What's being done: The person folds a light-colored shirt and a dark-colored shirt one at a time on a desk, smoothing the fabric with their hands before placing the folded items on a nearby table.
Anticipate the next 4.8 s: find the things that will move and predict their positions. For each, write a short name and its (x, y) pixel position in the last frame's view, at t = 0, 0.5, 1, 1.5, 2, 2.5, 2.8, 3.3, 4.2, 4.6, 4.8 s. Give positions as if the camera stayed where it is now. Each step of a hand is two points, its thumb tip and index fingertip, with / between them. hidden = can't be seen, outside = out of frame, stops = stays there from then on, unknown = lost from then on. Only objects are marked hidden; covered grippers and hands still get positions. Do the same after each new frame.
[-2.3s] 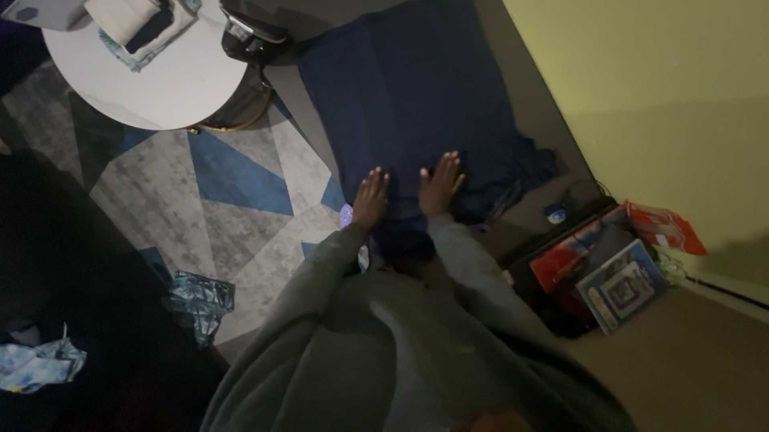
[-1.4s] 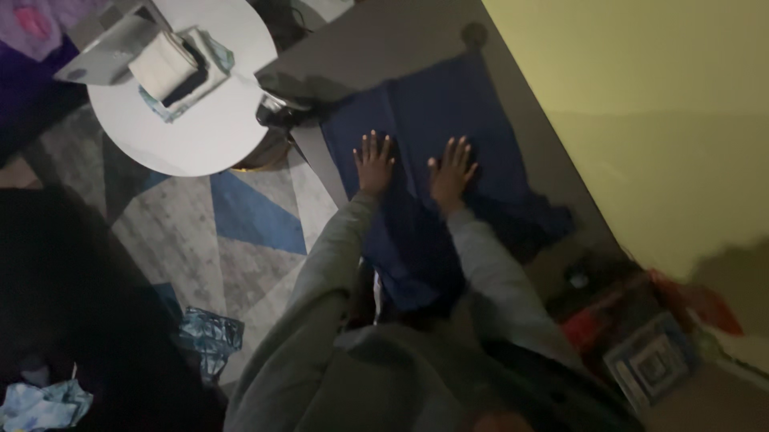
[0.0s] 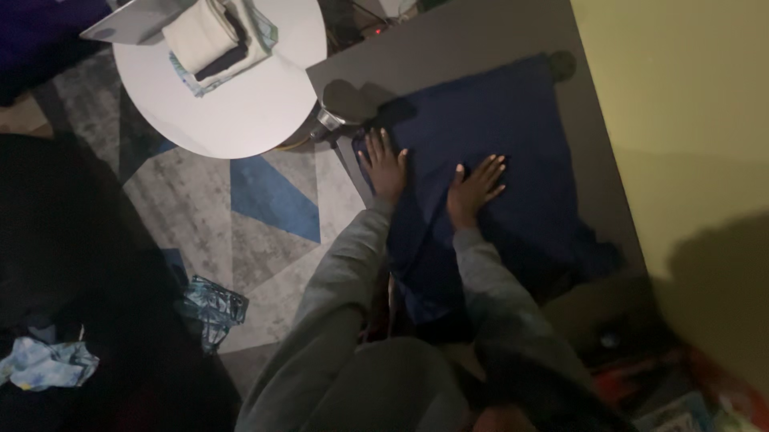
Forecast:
navy and white shirt with purple trim: (481, 186) (477, 190) (469, 217) (478, 225) (493, 248) (494, 266) (490, 263) (497, 248) (504, 226) (524, 231) (526, 232)
left hand: (406, 151)/(382, 131) (447, 267)/(444, 240) (467, 324)/(476, 303) (470, 339)/(477, 317) (483, 364)/(492, 338) (443, 334)/(454, 318) (420, 327)/(432, 306) (411, 267)/(417, 253) (393, 149)/(372, 154) (423, 128)/(410, 121) (466, 128)/(451, 115)
right hand: (459, 163)/(494, 155) (451, 258)/(482, 248) (548, 293)/(580, 292) (558, 308)/(583, 296) (531, 332)/(555, 320) (426, 387)/(431, 355) (426, 369)/(419, 350) (464, 330)/(459, 321) (456, 334)/(461, 324) (525, 338)/(524, 330) (551, 322)/(554, 315)

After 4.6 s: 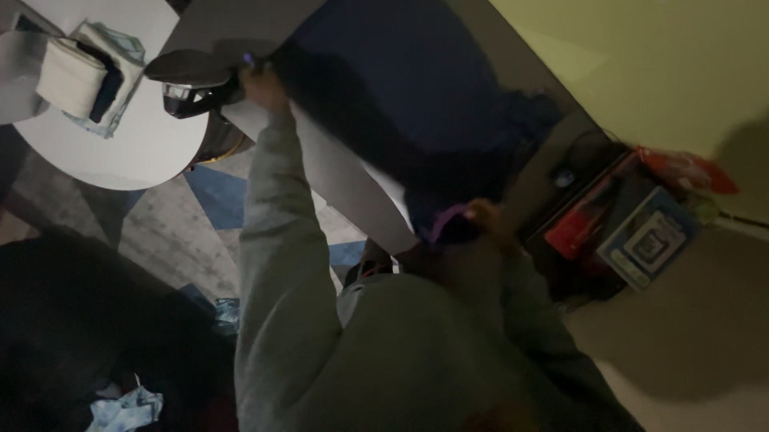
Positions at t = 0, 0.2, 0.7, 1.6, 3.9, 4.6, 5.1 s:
navy and white shirt with purple trim: (411, 108) (416, 109) (422, 115) (431, 131) (416, 121) (420, 108) (416, 111)
left hand: (268, 54)/(254, 53) (305, 32)/(287, 28) (424, 202)/(414, 197) (437, 177)/(439, 192) (367, 163)/(365, 158) (331, 52)/(327, 60) (327, 76)/(309, 80)
right hand: (463, 209)/(462, 203) (483, 184)/(488, 178) (483, 183)/(489, 187) (442, 252)/(471, 218) (418, 218)/(426, 220) (462, 212)/(466, 209) (452, 195)/(464, 172)

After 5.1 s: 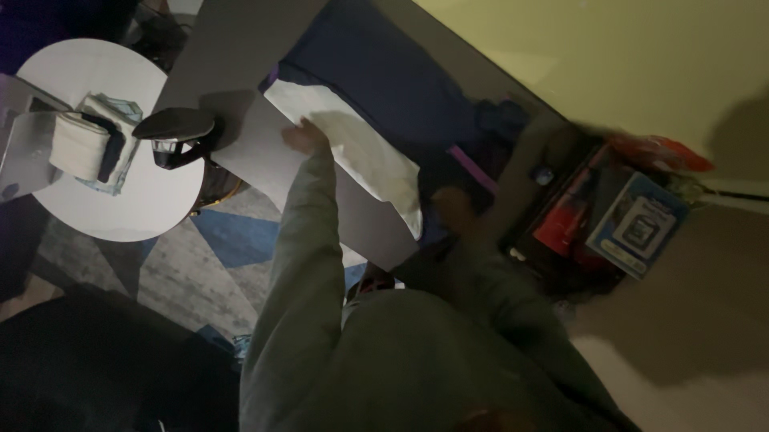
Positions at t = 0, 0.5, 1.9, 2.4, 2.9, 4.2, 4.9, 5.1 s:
navy and white shirt with purple trim: (384, 130) (382, 138) (374, 146) (375, 142) (377, 141) (378, 126) (377, 136) (376, 136)
left hand: (298, 110)/(282, 116) (301, 138)/(295, 141) (416, 230)/(418, 209) (415, 222)/(422, 210) (400, 208)/(399, 201) (280, 47)/(272, 48) (364, 156)/(338, 141) (369, 172)/(346, 154)
right hand: (431, 204)/(440, 180) (413, 263)/(422, 229) (468, 174)/(479, 166) (446, 193)/(451, 178) (435, 240)/(445, 237) (435, 196)/(444, 189) (396, 232)/(405, 202) (399, 240)/(407, 209)

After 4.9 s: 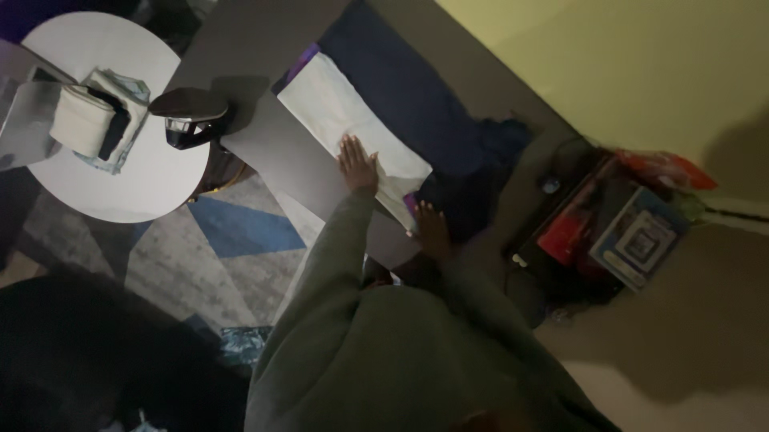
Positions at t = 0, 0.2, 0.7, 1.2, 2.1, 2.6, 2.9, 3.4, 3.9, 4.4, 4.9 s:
navy and white shirt with purple trim: (390, 130) (390, 130) (398, 138) (390, 139) (381, 131) (366, 156) (365, 163) (369, 173) (373, 179) (373, 182) (379, 182)
left hand: (376, 149)/(351, 132) (380, 165)/(358, 146) (437, 232)/(434, 205) (392, 123)/(388, 111) (382, 18)/(377, 18) (264, 118)/(271, 116) (298, 165)/(310, 155) (415, 249)/(408, 241) (413, 260)/(411, 257) (403, 251)/(397, 248) (401, 258)/(399, 246)
right hand: (402, 227)/(414, 198) (405, 235)/(415, 205) (511, 150)/(529, 144) (484, 160)/(499, 147) (446, 227)/(439, 215) (417, 247)/(414, 244) (411, 258)/(414, 256) (411, 259)/(414, 249) (418, 281)/(413, 267) (423, 284)/(428, 262) (431, 275)/(428, 262)

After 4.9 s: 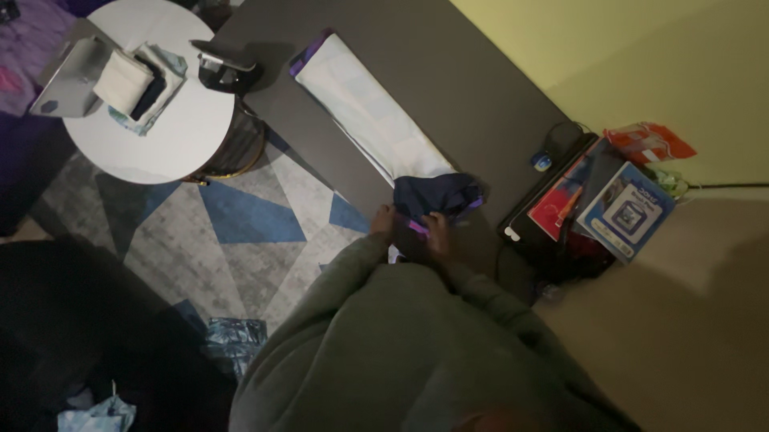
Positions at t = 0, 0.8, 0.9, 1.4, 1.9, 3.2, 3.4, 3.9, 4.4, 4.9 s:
left hand: (397, 215)/(396, 204) (401, 199)/(401, 195) (399, 197)/(401, 195) (391, 156)/(399, 157) (407, 167)/(398, 163) (442, 194)/(446, 169) (444, 195)/(444, 176) (453, 201)/(450, 211) (442, 205)/(432, 209) (428, 200)/(432, 169)
right hand: (423, 223)/(421, 207) (428, 212)/(424, 195) (430, 211)/(427, 197) (466, 174)/(456, 171) (428, 192)/(436, 195) (481, 184)/(483, 194) (483, 186)/(482, 196) (471, 191)/(472, 191) (476, 192)/(498, 186) (420, 207)/(449, 185)

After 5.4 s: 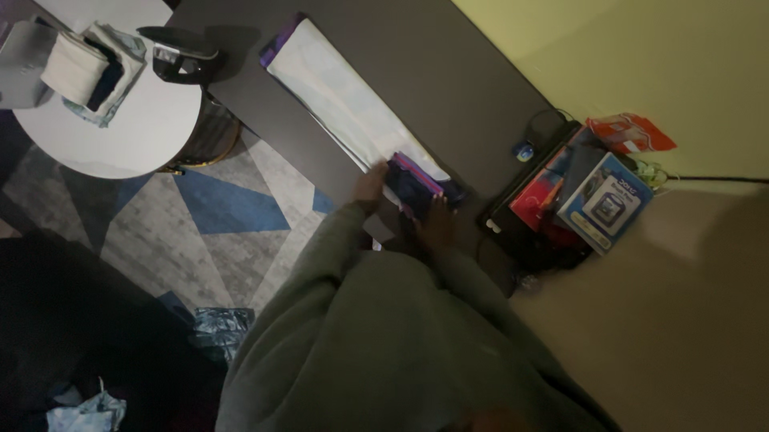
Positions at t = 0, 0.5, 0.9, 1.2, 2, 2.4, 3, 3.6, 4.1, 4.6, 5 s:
navy and white shirt with purple trim: (358, 118) (357, 117) (360, 116) (359, 116) (357, 121) (352, 114) (345, 109) (345, 118) (338, 118) stops
left hand: (384, 174)/(393, 160) (393, 148)/(387, 153) (406, 157)/(392, 156) (402, 148)/(398, 150) (403, 227)/(422, 185) (409, 211)/(422, 184) (394, 184)/(384, 165) (369, 179)/(369, 186) (336, 177)/(333, 172) (349, 187)/(360, 160) (349, 194)/(358, 161)
right hand: (410, 215)/(435, 190) (428, 187)/(439, 190) (429, 185)/(432, 188) (437, 188)/(444, 189) (433, 192)/(430, 195) (422, 185)/(421, 178) (435, 157)/(443, 145) (409, 173)/(413, 160) (402, 152)/(404, 139) (403, 170)/(367, 154) (395, 178)/(362, 158)

